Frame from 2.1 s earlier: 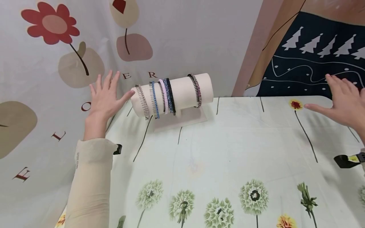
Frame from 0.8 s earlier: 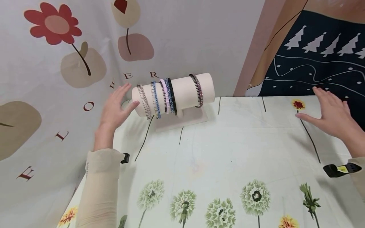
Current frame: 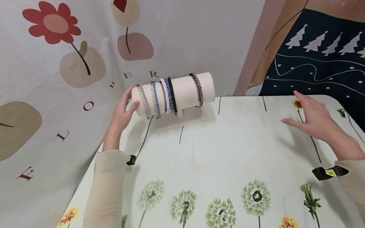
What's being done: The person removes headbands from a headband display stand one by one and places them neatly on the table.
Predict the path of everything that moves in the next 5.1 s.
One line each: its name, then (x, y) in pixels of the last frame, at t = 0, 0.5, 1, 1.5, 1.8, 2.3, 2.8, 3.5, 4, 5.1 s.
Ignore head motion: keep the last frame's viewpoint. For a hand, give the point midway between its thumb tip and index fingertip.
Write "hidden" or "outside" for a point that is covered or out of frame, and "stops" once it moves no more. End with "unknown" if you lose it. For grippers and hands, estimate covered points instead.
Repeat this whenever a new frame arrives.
right hand: (285, 104) (268, 108) (243, 113) (225, 115) (217, 116) (204, 116) (195, 113) (191, 109) (192, 108) (208, 104)

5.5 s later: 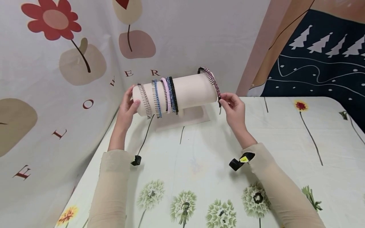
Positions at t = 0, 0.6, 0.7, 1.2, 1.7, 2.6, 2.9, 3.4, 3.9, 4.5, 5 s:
black headband with pink rhinestones: (213, 82) (218, 79) (220, 81) (227, 80) (231, 85) (234, 93) (233, 95) (232, 96) (231, 98) (230, 102) (229, 105)
right hand: (216, 98) (221, 91) (221, 90) (228, 90) (234, 95) (237, 101) (238, 102) (237, 104) (236, 106) (236, 108) (235, 110)

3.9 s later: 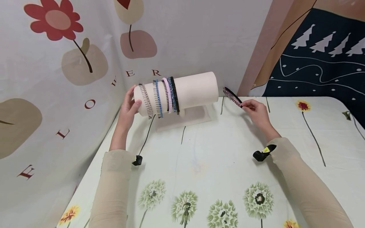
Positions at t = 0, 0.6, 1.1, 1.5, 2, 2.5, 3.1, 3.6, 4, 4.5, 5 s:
black headband with pink rhinestones: (232, 98) (231, 102) (230, 105) (230, 109) (231, 110) stops
right hand: (238, 106) (237, 108) (237, 110) (238, 113) (237, 114) (237, 116) (239, 115) (238, 113) (238, 112) (237, 113) (233, 115)

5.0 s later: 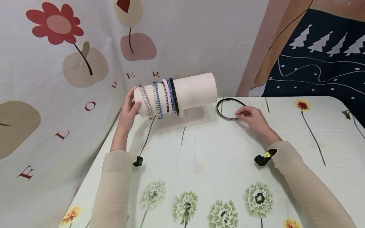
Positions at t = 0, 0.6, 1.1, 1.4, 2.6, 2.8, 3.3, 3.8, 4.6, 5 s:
right hand: (233, 116) (224, 119) (216, 121) (210, 123) (191, 125) (187, 124) (180, 120) (176, 121) (181, 119) (184, 117)

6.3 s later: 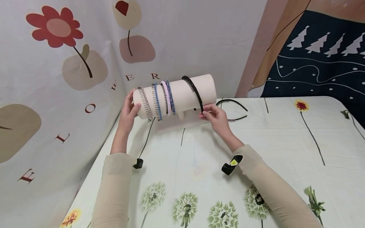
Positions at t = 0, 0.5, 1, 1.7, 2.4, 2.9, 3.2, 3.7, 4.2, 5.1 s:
plain black toothed headband: (196, 92) (204, 90) (211, 88) (217, 86) (219, 86) (220, 86) (222, 85) (226, 87) (236, 87) (251, 89)
right hand: (198, 111) (204, 109) (210, 107) (214, 104) (216, 103) (218, 102) (220, 102) (227, 103) (236, 104) (253, 106)

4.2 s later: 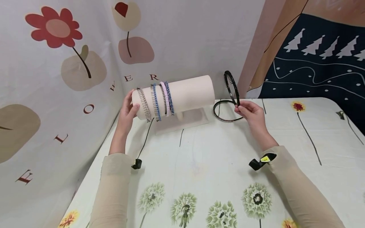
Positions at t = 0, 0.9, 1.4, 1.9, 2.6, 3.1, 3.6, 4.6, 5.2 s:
plain black toothed headband: (234, 88) (249, 90) (255, 93) (260, 96) (263, 106) (262, 112) (262, 117) stops
right hand: (234, 105) (251, 107) (258, 108) (265, 110) (271, 116) (273, 119) (275, 120) (277, 117) (277, 117)

